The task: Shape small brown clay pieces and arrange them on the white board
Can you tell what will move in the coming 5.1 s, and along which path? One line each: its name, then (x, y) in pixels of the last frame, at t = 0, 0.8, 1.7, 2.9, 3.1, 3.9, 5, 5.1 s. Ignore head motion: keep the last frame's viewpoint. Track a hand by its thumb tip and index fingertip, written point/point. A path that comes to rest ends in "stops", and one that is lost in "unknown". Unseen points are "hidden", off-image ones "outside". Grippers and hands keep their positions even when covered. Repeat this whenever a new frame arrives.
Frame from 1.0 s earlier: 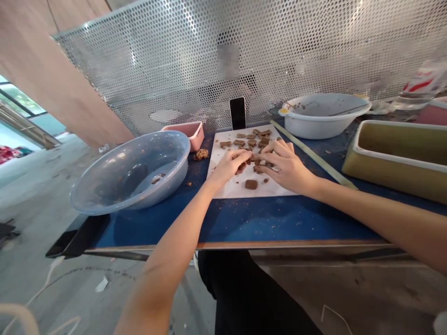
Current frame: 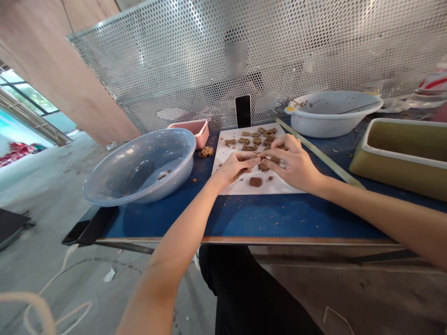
left hand: (265, 160)/(260, 165) (236, 150)/(241, 145) (237, 153)/(242, 148) (239, 150)/(243, 148) (238, 152)/(242, 148) stops
right hand: (264, 159)/(259, 158) (262, 176)/(259, 178) (260, 176)/(262, 178) (263, 177)/(262, 178) (262, 178)/(260, 175) (264, 176)/(257, 175) (262, 170)/(261, 172) (261, 169)/(265, 173)

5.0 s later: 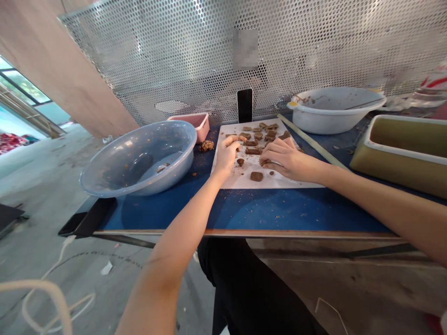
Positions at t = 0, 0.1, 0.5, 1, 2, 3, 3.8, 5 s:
left hand: (239, 147)/(244, 142) (239, 147)/(244, 142) (239, 147)/(244, 142) (240, 147)/(245, 143) (264, 145)/(255, 156) (271, 158)/(263, 162) (268, 153)/(258, 162) (271, 154)/(261, 161)
right hand: (263, 164)/(262, 167) (263, 163)/(266, 168) (262, 164)/(264, 168) (263, 164)/(262, 168) (264, 157)/(266, 159) (263, 161)/(263, 155) (267, 154)/(264, 154) (265, 158)/(262, 154)

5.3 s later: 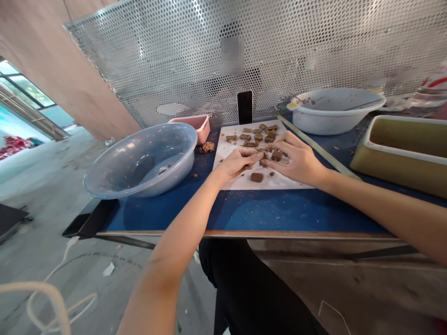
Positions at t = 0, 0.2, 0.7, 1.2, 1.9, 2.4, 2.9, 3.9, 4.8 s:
left hand: (269, 155)/(256, 164) (268, 154)/(257, 163) (270, 155)/(258, 163) (247, 142)/(250, 145) (245, 144)/(247, 144) (251, 149)/(253, 147) (262, 157)/(259, 157) (270, 158)/(261, 162) (268, 157)/(259, 164)
right hand: (264, 160)/(262, 152) (264, 159)/(262, 154) (265, 158)/(264, 153) (267, 155)/(266, 159) (266, 157)/(265, 159) (268, 155)/(269, 159) (266, 159)/(258, 155) stops

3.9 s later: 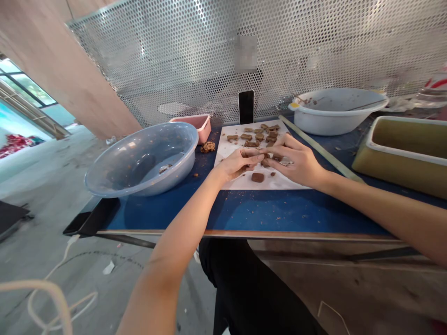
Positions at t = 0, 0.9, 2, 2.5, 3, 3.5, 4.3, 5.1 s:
left hand: (271, 158)/(263, 161) (269, 157)/(261, 163) (267, 156)/(257, 164) (269, 157)/(263, 161) (270, 157)/(260, 162) (252, 136)/(248, 149) (247, 136)/(248, 146) (243, 135)/(246, 145)
right hand: (267, 159)/(260, 155) (266, 160)/(261, 156) (265, 162)/(262, 153) (268, 160)/(262, 154) (268, 159)/(263, 151) (272, 154)/(276, 163) (266, 159)/(267, 162) (264, 172)/(256, 169)

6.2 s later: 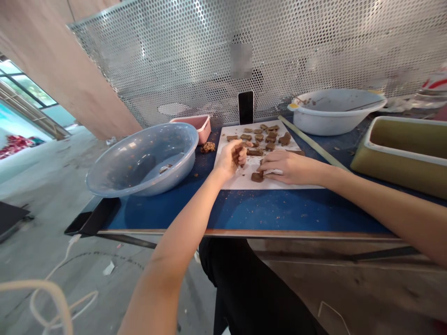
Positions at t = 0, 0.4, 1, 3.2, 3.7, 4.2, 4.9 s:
left hand: (242, 139)/(247, 146) (241, 140)/(248, 145) (243, 139)/(246, 146) (244, 171)/(252, 176) (250, 184)/(257, 175) stops

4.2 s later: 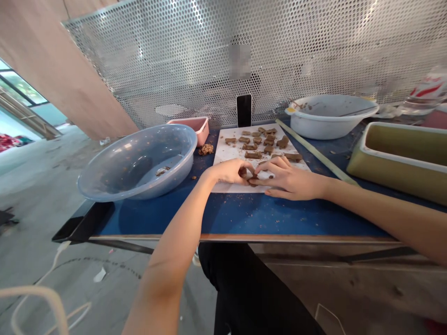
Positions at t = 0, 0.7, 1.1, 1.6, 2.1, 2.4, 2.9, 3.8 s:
left hand: (249, 187)/(255, 179) (248, 187)/(256, 180) (248, 187)/(256, 180) (251, 176)/(256, 175) (256, 176)/(257, 177) stops
right hand: (266, 191)/(251, 185) (268, 190)/(253, 186) (271, 186)/(260, 184) (268, 187)/(254, 183) (267, 186)/(253, 183) (266, 186)/(253, 182) (266, 186)/(255, 182) (270, 174)/(264, 176)

